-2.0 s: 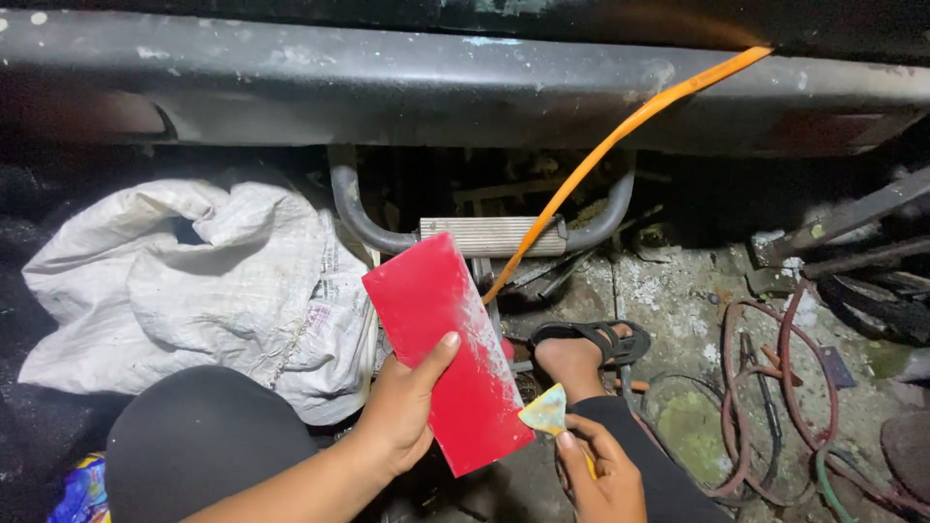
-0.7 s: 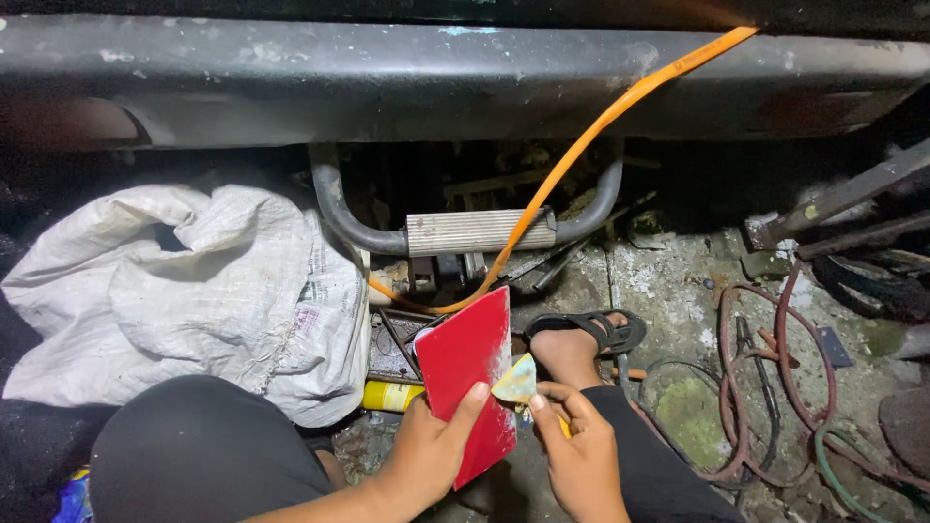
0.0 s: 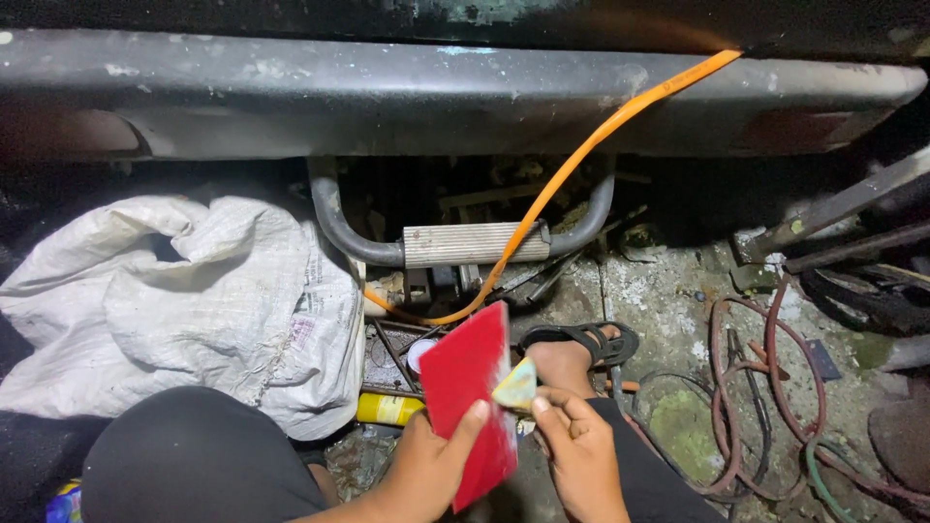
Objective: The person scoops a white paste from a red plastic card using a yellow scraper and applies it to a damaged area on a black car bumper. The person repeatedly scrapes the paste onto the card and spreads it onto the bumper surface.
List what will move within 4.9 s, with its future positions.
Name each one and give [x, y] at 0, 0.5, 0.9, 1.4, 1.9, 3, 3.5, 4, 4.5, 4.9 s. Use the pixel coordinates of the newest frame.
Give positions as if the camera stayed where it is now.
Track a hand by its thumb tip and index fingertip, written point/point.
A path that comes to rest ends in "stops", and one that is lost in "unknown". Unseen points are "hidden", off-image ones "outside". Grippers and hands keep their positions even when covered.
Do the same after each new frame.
red plastic card: [471, 401] [466, 394] [462, 380] [453, 375] [522, 437] [466, 346] [457, 347] [478, 381] [468, 373] [466, 370]
yellow scraper: [529, 397] [585, 404] [535, 432] [513, 386] [614, 333] [560, 408] [539, 400] [528, 367] [548, 392] [527, 382]
left hand: [479, 409]/[484, 429] [470, 376]/[478, 374] [473, 380]/[480, 374] [467, 378]/[471, 380] [510, 450]/[544, 430] [472, 354]/[481, 343] [474, 371]/[476, 376] [488, 402]/[494, 405] [483, 389]/[489, 389] [482, 394]/[488, 397]
right hand: [539, 400]/[528, 396] [594, 421]/[603, 390] [542, 455]/[536, 420] [523, 411]/[516, 374] [619, 352]/[622, 319] [531, 426]/[533, 410] [544, 431]/[540, 395] [537, 397]/[530, 358] [554, 424]/[554, 383] [531, 413]/[528, 374]

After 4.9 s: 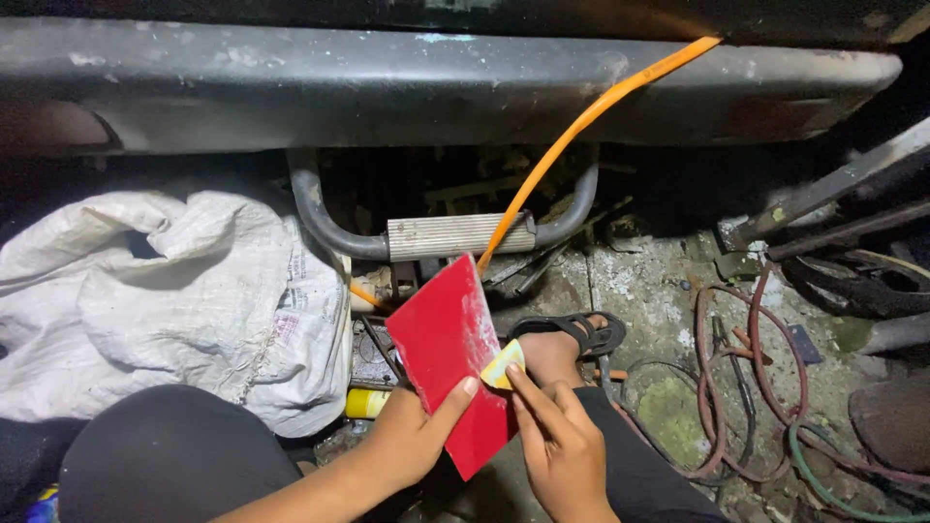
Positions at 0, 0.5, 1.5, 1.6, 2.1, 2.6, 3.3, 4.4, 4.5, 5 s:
red plastic card: [452, 363] [453, 381] [442, 406] [451, 422] [435, 388] [456, 409] [419, 377] [437, 393] [439, 404] [445, 419]
yellow scraper: [513, 373] [490, 343] [487, 392] [490, 384] [521, 465] [510, 430] [483, 446] [595, 348] [539, 367] [498, 421]
left hand: [469, 386]/[475, 389] [465, 398]/[475, 398] [455, 431]/[458, 434] [463, 444]/[473, 443] [455, 410]/[460, 411] [466, 438]/[467, 443] [437, 403]/[447, 395] [430, 422]/[434, 410] [442, 428]/[415, 455] [424, 463]/[425, 404]
right hand: [518, 404]/[514, 365] [496, 373]/[493, 335] [496, 428]/[489, 385] [498, 418]/[492, 378] [532, 475]/[525, 470] [518, 436]/[513, 439] [493, 467]/[495, 428] [605, 381]/[615, 341] [539, 403]/[544, 362] [509, 441]/[507, 414]

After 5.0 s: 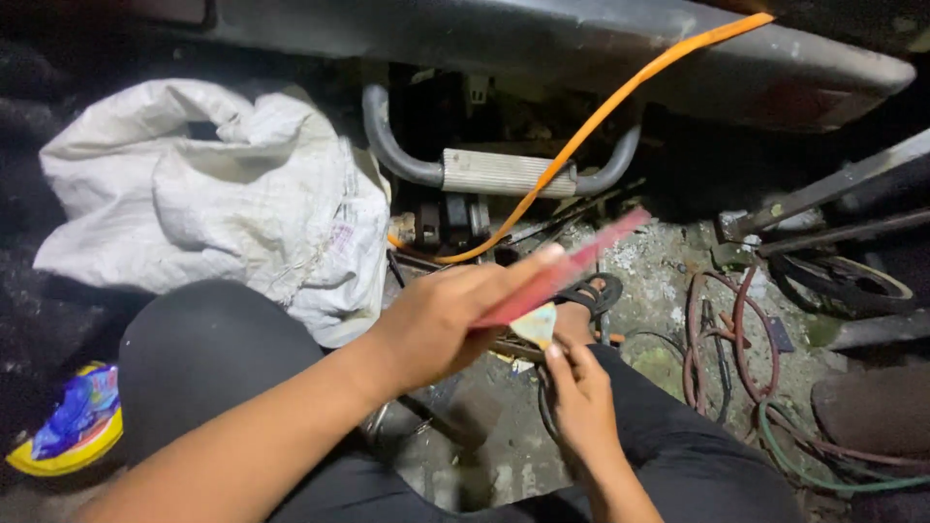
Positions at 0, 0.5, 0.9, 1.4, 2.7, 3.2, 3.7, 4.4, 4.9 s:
red plastic card: [552, 276] [480, 286] [451, 171] [501, 235] [488, 305] [459, 244] [500, 287] [455, 241] [444, 228]
yellow scraper: [541, 334] [645, 242] [533, 337] [576, 218] [565, 244] [501, 272] [505, 256] [500, 266] [505, 275]
left hand: [520, 321]/[547, 254] [476, 296]/[504, 303] [499, 233]/[492, 236] [466, 268]/[503, 214] [441, 306]/[486, 280] [473, 256]/[475, 265] [475, 292]/[503, 248] [472, 255]/[473, 265] [468, 252]/[461, 255]
right hand: [553, 348]/[547, 332] [655, 265]/[658, 231] [561, 373]/[538, 336] [602, 233]/[582, 210] [584, 255]/[567, 239] [522, 306]/[502, 269] [519, 287]/[498, 281] [519, 298]/[503, 262] [520, 279]/[506, 274]

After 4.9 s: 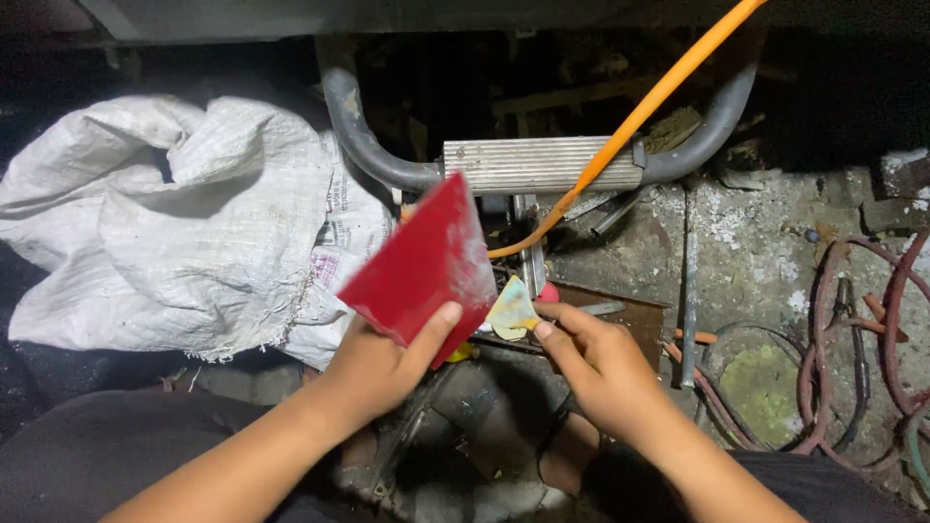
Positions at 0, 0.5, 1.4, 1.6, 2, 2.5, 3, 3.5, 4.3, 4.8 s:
red plastic card: [426, 273] [476, 311] [486, 351] [488, 293] [473, 308] [404, 249] [472, 312] [407, 244] [484, 324] [400, 246]
yellow scraper: [523, 318] [598, 278] [515, 283] [536, 297] [549, 279] [516, 322] [580, 273] [507, 316] [548, 276] [522, 301]
left hand: [454, 312]/[455, 302] [467, 342]/[493, 293] [475, 357]/[493, 294] [444, 349]/[485, 276] [484, 327]/[486, 338] [434, 294]/[431, 299] [459, 341]/[496, 293] [431, 278]/[436, 268] [465, 355]/[495, 299] [428, 277]/[423, 255]
right hand: [541, 329]/[528, 312] [619, 304]/[606, 271] [532, 317]/[508, 308] [559, 314]/[535, 295] [561, 318]/[562, 275] [531, 331]/[522, 316] [602, 295]/[577, 267] [538, 358]/[514, 311] [574, 300]/[561, 270] [550, 335]/[531, 308]

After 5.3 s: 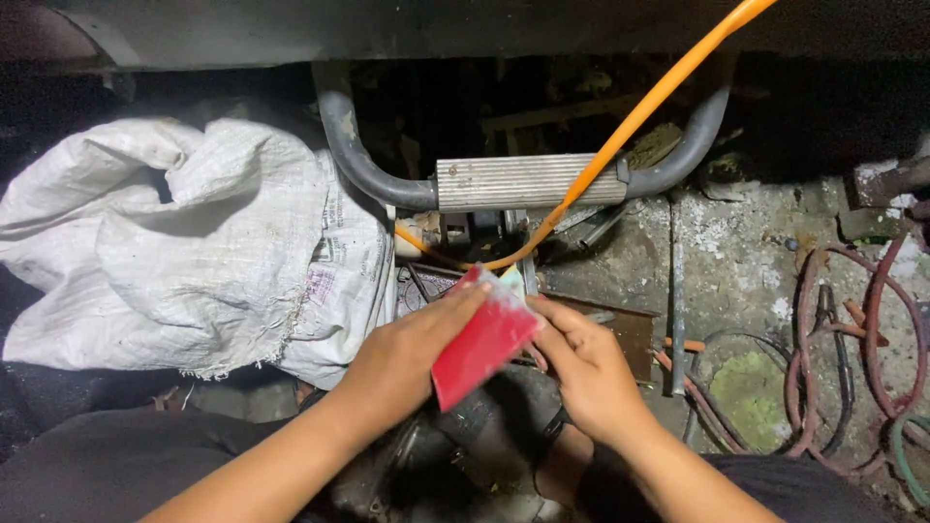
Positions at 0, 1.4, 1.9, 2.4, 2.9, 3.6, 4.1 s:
red plastic card: [482, 337] [480, 339] [460, 310] [402, 294] [471, 307] [394, 258] [470, 325]
yellow scraper: [519, 288] [525, 307] [543, 294] [519, 309] [537, 306] [516, 321] [527, 310]
left hand: [466, 358]/[484, 288] [451, 348]/[486, 295] [468, 327]/[467, 345] [419, 303]/[449, 254] [431, 346]/[454, 283] [416, 293]/[428, 273] [432, 353]/[467, 285]
right hand: [534, 322]/[517, 299] [537, 325]/[521, 307] [556, 329]/[555, 286] [537, 326]/[530, 307] [561, 327]/[545, 302] [544, 346]/[531, 317] [545, 327]/[528, 305]

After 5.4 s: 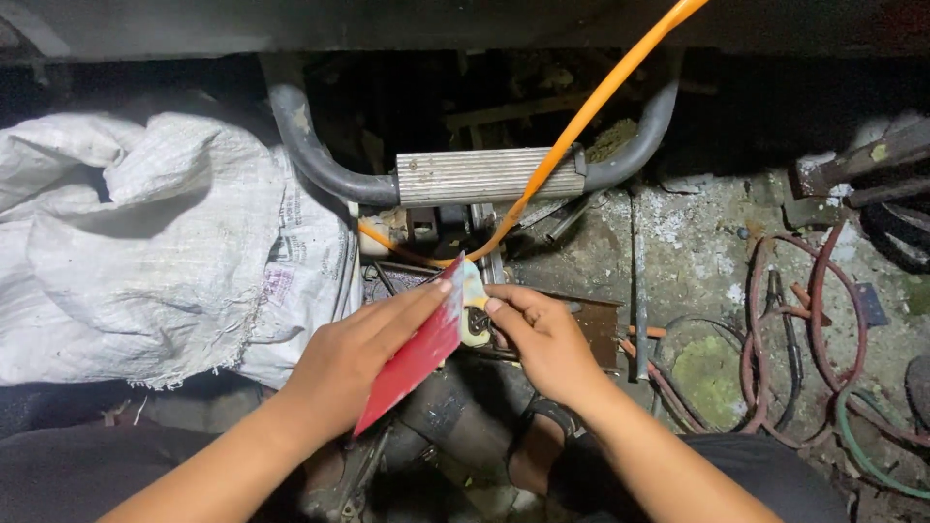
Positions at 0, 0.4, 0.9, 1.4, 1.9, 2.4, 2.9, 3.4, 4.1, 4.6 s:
red plastic card: [417, 346] [423, 304] [330, 243] [387, 359] [415, 288] [387, 283] [427, 352] [437, 339] [386, 278] [431, 329]
yellow scraper: [477, 295] [508, 277] [489, 311] [479, 285] [497, 300] [470, 304] [490, 300] [537, 272] [490, 340] [486, 288]
left hand: [420, 345]/[443, 290] [415, 335]/[431, 291] [354, 274]/[345, 265] [400, 347]/[430, 291] [405, 325]/[424, 289] [392, 297]/[408, 299] [429, 365]/[451, 299] [402, 334]/[455, 303] [372, 281]/[414, 262] [420, 322]/[460, 310]
right hand: [494, 303]/[477, 291] [529, 296]/[517, 270] [503, 330]/[493, 306] [495, 297]/[481, 283] [522, 319]/[507, 293] [499, 334]/[478, 298] [504, 314]/[493, 296] [551, 300]/[546, 258] [516, 368]/[501, 327] [499, 319]/[493, 275]

